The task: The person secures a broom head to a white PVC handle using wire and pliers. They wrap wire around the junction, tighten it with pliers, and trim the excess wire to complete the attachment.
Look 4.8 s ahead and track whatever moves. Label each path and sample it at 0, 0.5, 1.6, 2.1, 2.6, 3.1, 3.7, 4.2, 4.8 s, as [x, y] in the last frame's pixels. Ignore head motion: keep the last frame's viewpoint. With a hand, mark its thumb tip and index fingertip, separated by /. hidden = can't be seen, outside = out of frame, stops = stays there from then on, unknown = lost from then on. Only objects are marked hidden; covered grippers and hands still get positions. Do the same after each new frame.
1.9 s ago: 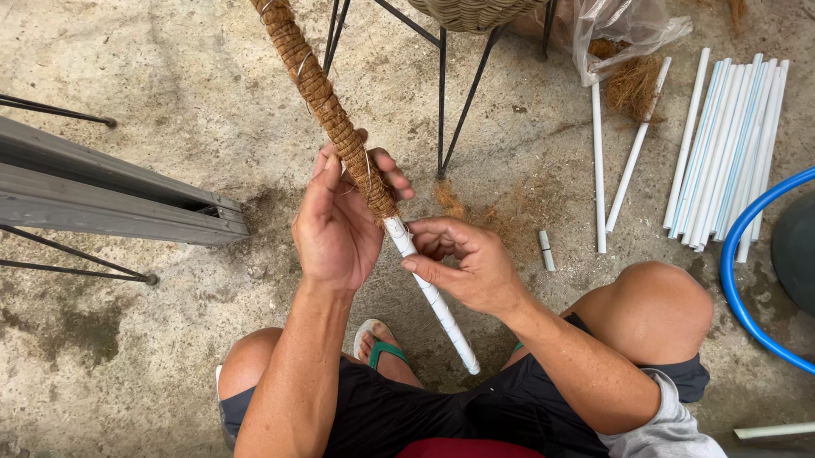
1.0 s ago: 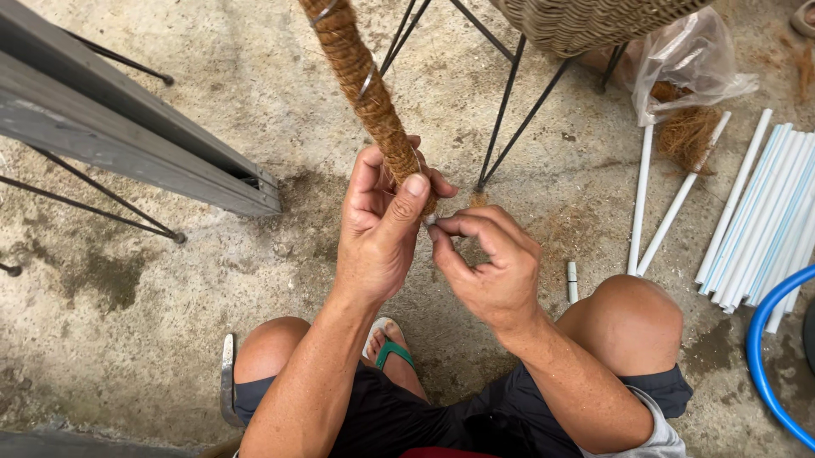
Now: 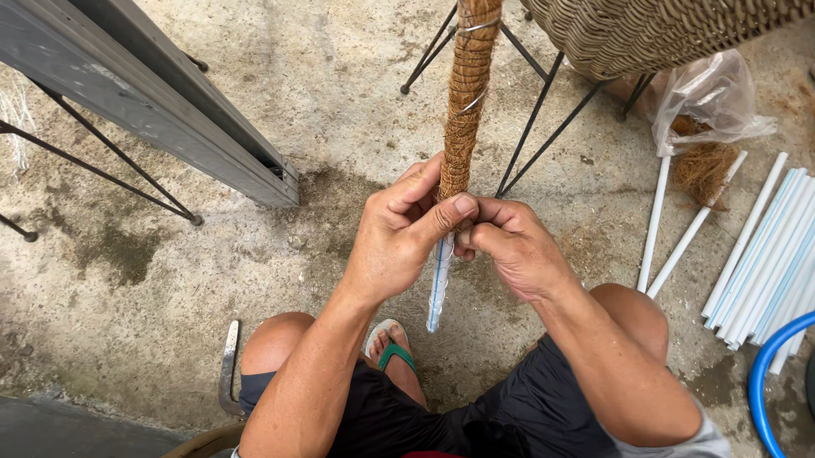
coir-wrapped white PVC pole: [456, 159] [420, 97] hidden hidden hidden hidden outside outside outside
left hand: [466, 206]/[464, 157] [437, 146]/[434, 122] unknown
right hand: [464, 232]/[451, 231] [436, 159]/[437, 165] unknown

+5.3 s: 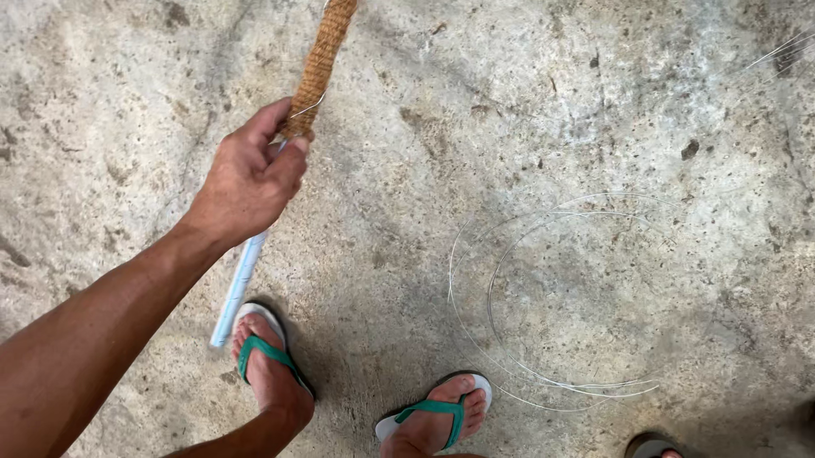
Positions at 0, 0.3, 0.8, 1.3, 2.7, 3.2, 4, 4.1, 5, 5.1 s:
coir-wrapped white PVC pole: [306, 104] [309, 115] [152, 156] [71, 190] [128, 272] [133, 276] [127, 310] [125, 305] [137, 322] [147, 333]
orange-handled pliers: hidden hidden [544, 277] [370, 330] [320, 312] [338, 298] [315, 333] [326, 334] [308, 370] [304, 390]
left hand: [300, 150]/[298, 113] [311, 153]/[316, 113] [153, 207]/[192, 181] [62, 247]/[87, 174] [97, 318]/[141, 257] [103, 332]/[145, 263] [105, 352]/[145, 346] [104, 346]/[140, 328] [113, 371]/[144, 366] [119, 378]/[151, 368]

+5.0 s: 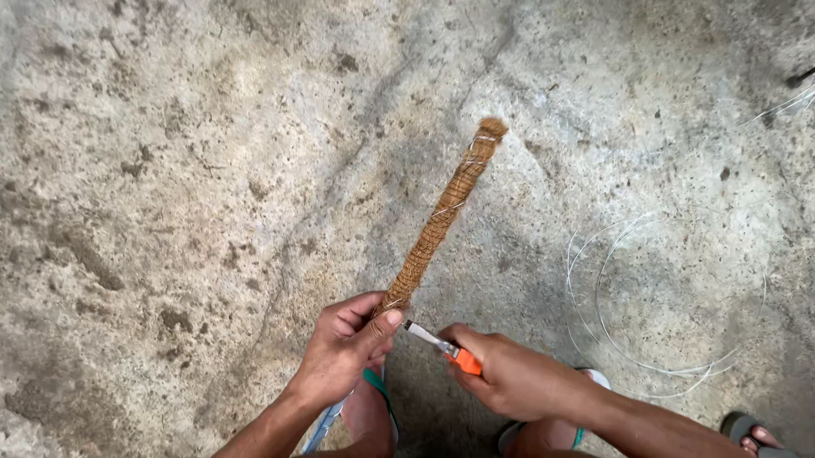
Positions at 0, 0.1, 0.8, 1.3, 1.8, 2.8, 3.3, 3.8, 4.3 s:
coir-wrapped white PVC pole: [414, 270] [421, 280] [421, 281] [414, 273] [418, 270] [426, 277] [427, 285] [436, 290] [436, 293]
orange-handled pliers: [463, 360] [473, 371] [475, 376] [472, 357] [470, 344] [482, 352] [483, 355] [491, 363] [494, 359]
left hand: [398, 313]/[408, 316] [404, 320]/[413, 318] [407, 319]/[416, 317] [402, 308]/[410, 310] [405, 305]/[413, 312] [400, 306]/[410, 318] [386, 318]/[400, 327] [402, 317]/[416, 324] [405, 316]/[418, 329]
right hand: [457, 375]/[446, 350] [454, 398]/[440, 386] [464, 404]/[444, 391] [473, 370]/[458, 338] [472, 342]/[460, 311] [467, 369]/[448, 340] [480, 362]/[470, 331] [480, 375]/[468, 344] [486, 365]/[471, 336]

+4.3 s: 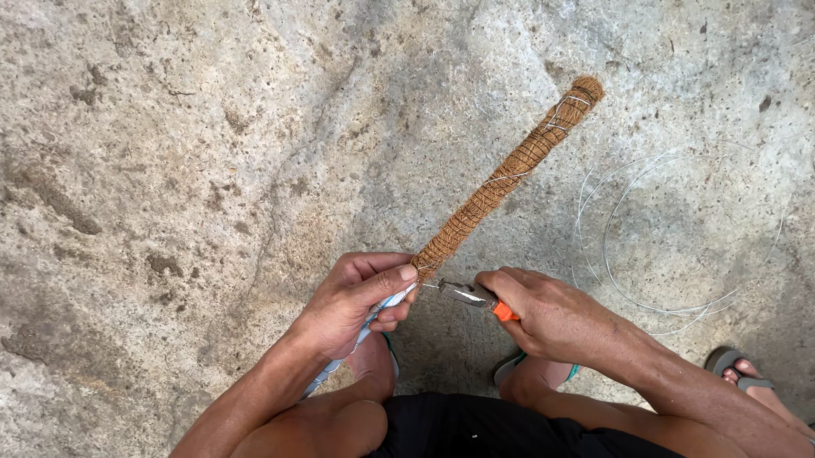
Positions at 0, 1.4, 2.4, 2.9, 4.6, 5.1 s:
coir-wrapped white PVC pole: [443, 244] [456, 238] [449, 201] [454, 180] [365, 83] [150, 72]
orange-handled pliers: [502, 309] [537, 250] [537, 229] [555, 224] outside hidden
left hand: [408, 269]/[423, 283] [418, 264]/[421, 289] [436, 248]/[434, 221] [422, 222]/[417, 193] [362, 115]/[390, 117] [154, 117]/[202, 103]
right hand: [493, 315]/[477, 286] [537, 259]/[508, 240] [520, 220]/[504, 204] [536, 207]/[525, 173] [777, 197]/[797, 187] [272, 147]/[273, 100]

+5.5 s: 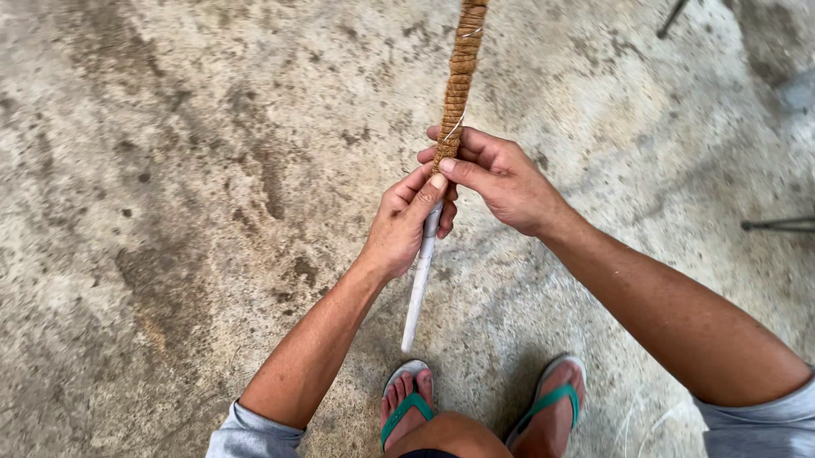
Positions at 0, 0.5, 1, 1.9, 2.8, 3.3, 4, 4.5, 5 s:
coir-wrapped white PVC pole: [448, 137] [362, 149] [428, 135] [487, 95] [488, 102] [485, 103] [475, 103] [472, 104] [467, 99]
left hand: [438, 181]/[457, 176] [356, 193]/[375, 162] [424, 205]/[425, 166] [490, 143]/[476, 99] [486, 145]/[487, 115] [492, 147]/[490, 115] [481, 151]/[475, 121] stops
right hand: [446, 166]/[426, 139] [383, 176]/[346, 102] [446, 184]/[406, 93] [508, 140]/[508, 115] [511, 134]/[508, 109] [508, 131]/[503, 110] [502, 125]/[494, 111] [498, 124]/[490, 110] [492, 125]/[484, 116]

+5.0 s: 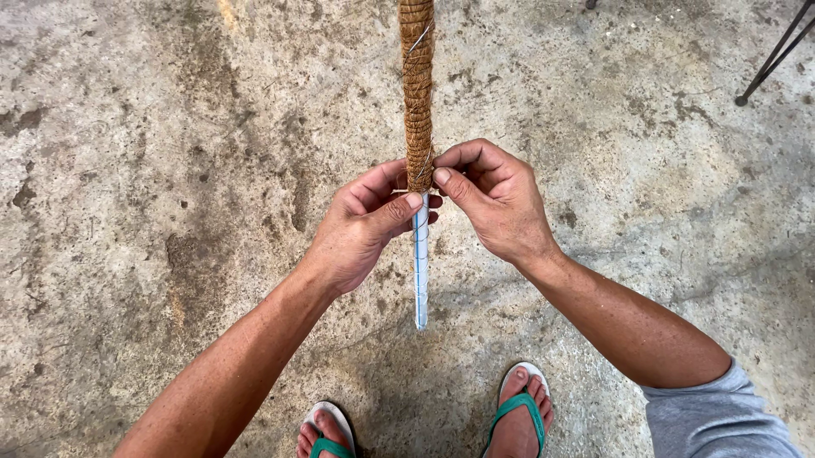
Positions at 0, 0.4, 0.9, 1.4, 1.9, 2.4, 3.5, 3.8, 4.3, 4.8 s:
coir-wrapped white PVC pole: [419, 150] [419, 154] [441, 158] [450, 159] [451, 161] [448, 181] [460, 195] [437, 180] [375, 146] [378, 160]
left hand: [417, 197]/[426, 169] [415, 203]/[424, 168] [424, 204]/[435, 169] [429, 201]/[439, 172] [418, 202]/[433, 186] [418, 219]/[427, 209] [429, 233]/[439, 226] [419, 218]/[435, 208] [370, 179]/[372, 161] [388, 190]/[378, 162]
right hand: [442, 177]/[437, 167] [442, 177]/[436, 169] [454, 166]/[444, 161] [461, 167]/[449, 158] [442, 195]/[432, 152] [499, 140]/[491, 92] [542, 93]/[528, 62] [512, 115]/[499, 76] [406, 245]/[401, 229] [404, 262]/[414, 238]

